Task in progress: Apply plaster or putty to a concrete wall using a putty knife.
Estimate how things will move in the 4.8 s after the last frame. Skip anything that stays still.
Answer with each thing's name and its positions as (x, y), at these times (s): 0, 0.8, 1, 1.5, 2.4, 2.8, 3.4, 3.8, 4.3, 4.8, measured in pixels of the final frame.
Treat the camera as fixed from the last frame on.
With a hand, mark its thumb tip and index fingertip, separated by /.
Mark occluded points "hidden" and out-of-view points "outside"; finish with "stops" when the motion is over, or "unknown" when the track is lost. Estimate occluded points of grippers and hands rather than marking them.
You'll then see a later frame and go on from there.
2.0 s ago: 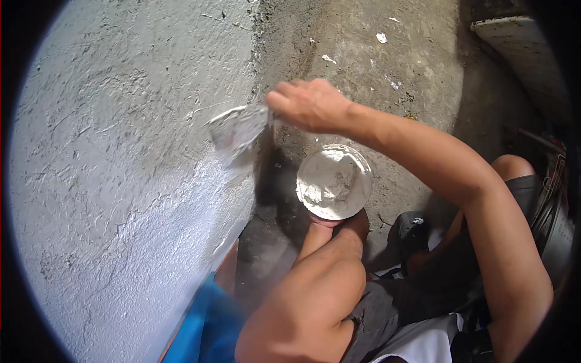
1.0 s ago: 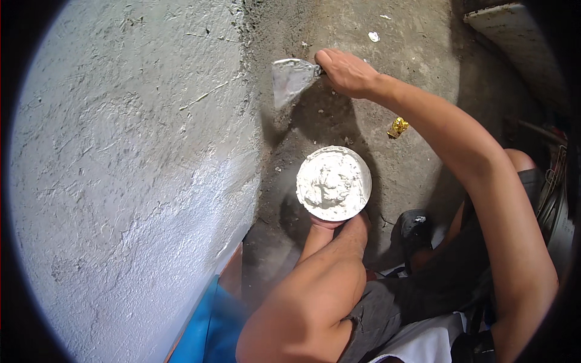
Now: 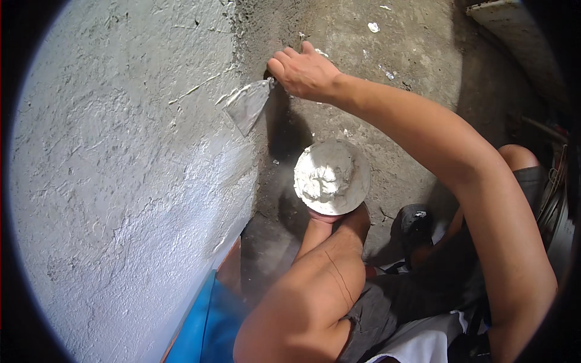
metal putty knife with black handle: (250, 102) (249, 88) (282, 78) (270, 69) (250, 63) (281, 56) (296, 69) (338, 50) (373, 66) (351, 112)
round tub of white putty: (332, 177) (332, 177) (331, 177) (336, 176) (333, 176) (333, 176) (333, 175) (332, 176) (332, 173) (319, 151)
left hand: (309, 168)/(329, 150) (313, 165)/(331, 149) (311, 168)/(331, 151) (312, 169)/(331, 152) (312, 169)/(330, 152) (309, 170)/(330, 154) (310, 171)/(330, 154) (307, 171)/(329, 155) (305, 170)/(324, 149) (289, 156)/(309, 131)
right hand: (284, 74)/(284, 70) (293, 66)/(292, 63) (321, 63)/(319, 61) (312, 59)/(310, 58) (294, 47)/(292, 47) (325, 50)/(324, 51) (334, 49)/(329, 45) (378, 50)/(373, 46) (416, 86)/(417, 85) (400, 124)/(398, 107)

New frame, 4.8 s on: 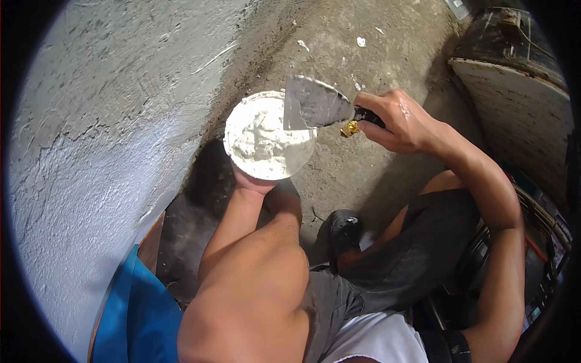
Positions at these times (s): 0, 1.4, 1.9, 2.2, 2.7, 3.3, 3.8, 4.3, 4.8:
metal putty knife with black handle: (321, 104) (305, 116) (301, 129) (300, 134) (303, 130) (291, 126) (285, 76) (280, 96) (273, 129)
round tub of white putty: (270, 136) (274, 127) (275, 125) (275, 125) (276, 125) (277, 155) (252, 171) (224, 196) (251, 205)
left hand: (237, 133)/(265, 114) (240, 122)/(272, 101) (242, 120)/(273, 100) unknown
right hand: (365, 128)/(366, 113) (355, 138)/(362, 123) (349, 147)/(355, 134) (345, 152)/(349, 136) (348, 147)/(349, 140) (341, 130)/(338, 116) (324, 60)/(322, 52) (320, 86)/(321, 75) (307, 108)/(310, 98)

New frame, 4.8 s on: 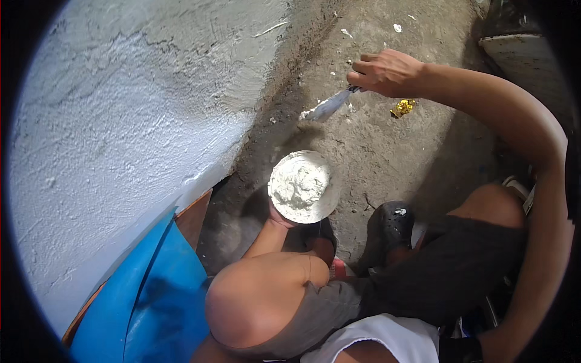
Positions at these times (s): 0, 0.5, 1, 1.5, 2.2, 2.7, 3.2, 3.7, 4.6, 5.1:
metal putty knife with black handle: (329, 106) (294, 99) (278, 94) (301, 93) (299, 85) (315, 89) (330, 91) (310, 104) (311, 85) (305, 97)
round tub of white putty: (304, 187) (319, 198) hidden hidden (312, 187) (311, 184) (308, 180) stops
left hand: (279, 173)/(305, 161) (303, 183)/(325, 178) unknown
right hand: (359, 86)/(361, 77) (323, 85)/(324, 74) (304, 73)/(310, 66) (328, 84)/(333, 71) (321, 72)/(329, 61) (345, 91)/(350, 74) (368, 92)/(370, 77) (343, 89)/(340, 81) (338, 72)/(330, 66) (331, 95)/(334, 83)

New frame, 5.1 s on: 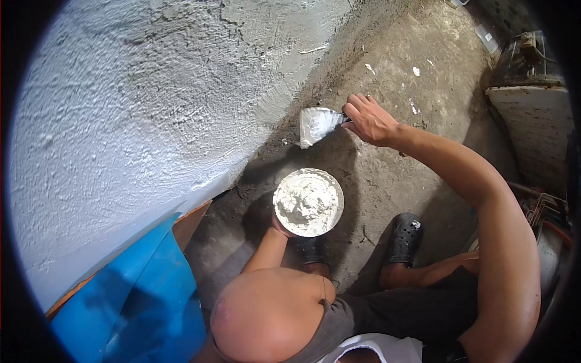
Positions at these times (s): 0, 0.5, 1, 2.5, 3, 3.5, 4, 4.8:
metal putty knife with black handle: (320, 123) (298, 116) (286, 126) (311, 138) (289, 120) (312, 115) (335, 92) (347, 114)
right hand: (345, 125)/(349, 114) (328, 113)/(333, 102) (318, 123)/(325, 111) (339, 124)/(339, 112) (318, 111)/(320, 101) (346, 106)/(347, 103) (359, 98)/(369, 92) (377, 118)/(388, 114)

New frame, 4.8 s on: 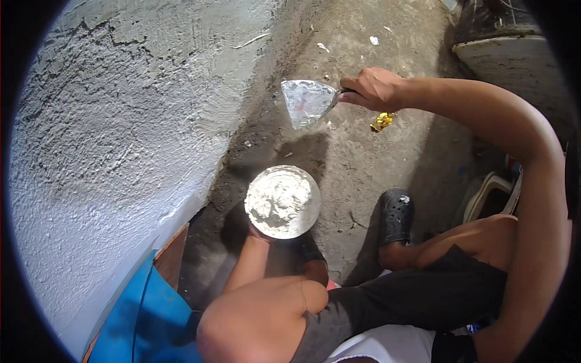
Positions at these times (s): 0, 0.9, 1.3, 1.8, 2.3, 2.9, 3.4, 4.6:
metal putty knife with black handle: (310, 100) (309, 166) (308, 168) (306, 170) (308, 170) (309, 168) (311, 170) (307, 189)
round tub of white putty: (282, 202) (281, 174) (285, 175) (288, 179) stops
left hand: (257, 189)/(279, 175) (249, 171)/(278, 146) (255, 174)/(282, 151) (257, 175)/(284, 152) stops
right hand: (343, 98)/(355, 90) (365, 178)/(366, 164) (358, 180)/(363, 165) (355, 183)/(360, 169) (352, 183)/(356, 172) (350, 183)/(357, 175) (351, 186)/(358, 179) (356, 199)/(359, 185)

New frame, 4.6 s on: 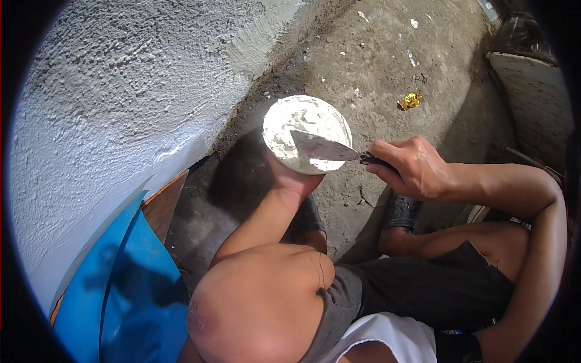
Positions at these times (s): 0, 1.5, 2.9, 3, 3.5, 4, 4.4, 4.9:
metal putty knife with black handle: (325, 148) (309, 78) (292, 46) (302, 38) (276, 56) (306, 58) (301, 39) (274, 65)
round tub of white putty: (307, 134) (310, 181) hidden hidden (310, 185) stops
left hand: (275, 128)/(308, 110) (287, 162)/(314, 158) unknown
right hand: (375, 168)/(380, 154) (344, 60)/(341, 55) (326, 27)/(328, 21) (332, 21)/(335, 16) (319, 38)/(321, 36) (335, 40)/(339, 35) (332, 25)/(338, 21) (306, 47)/(313, 40)

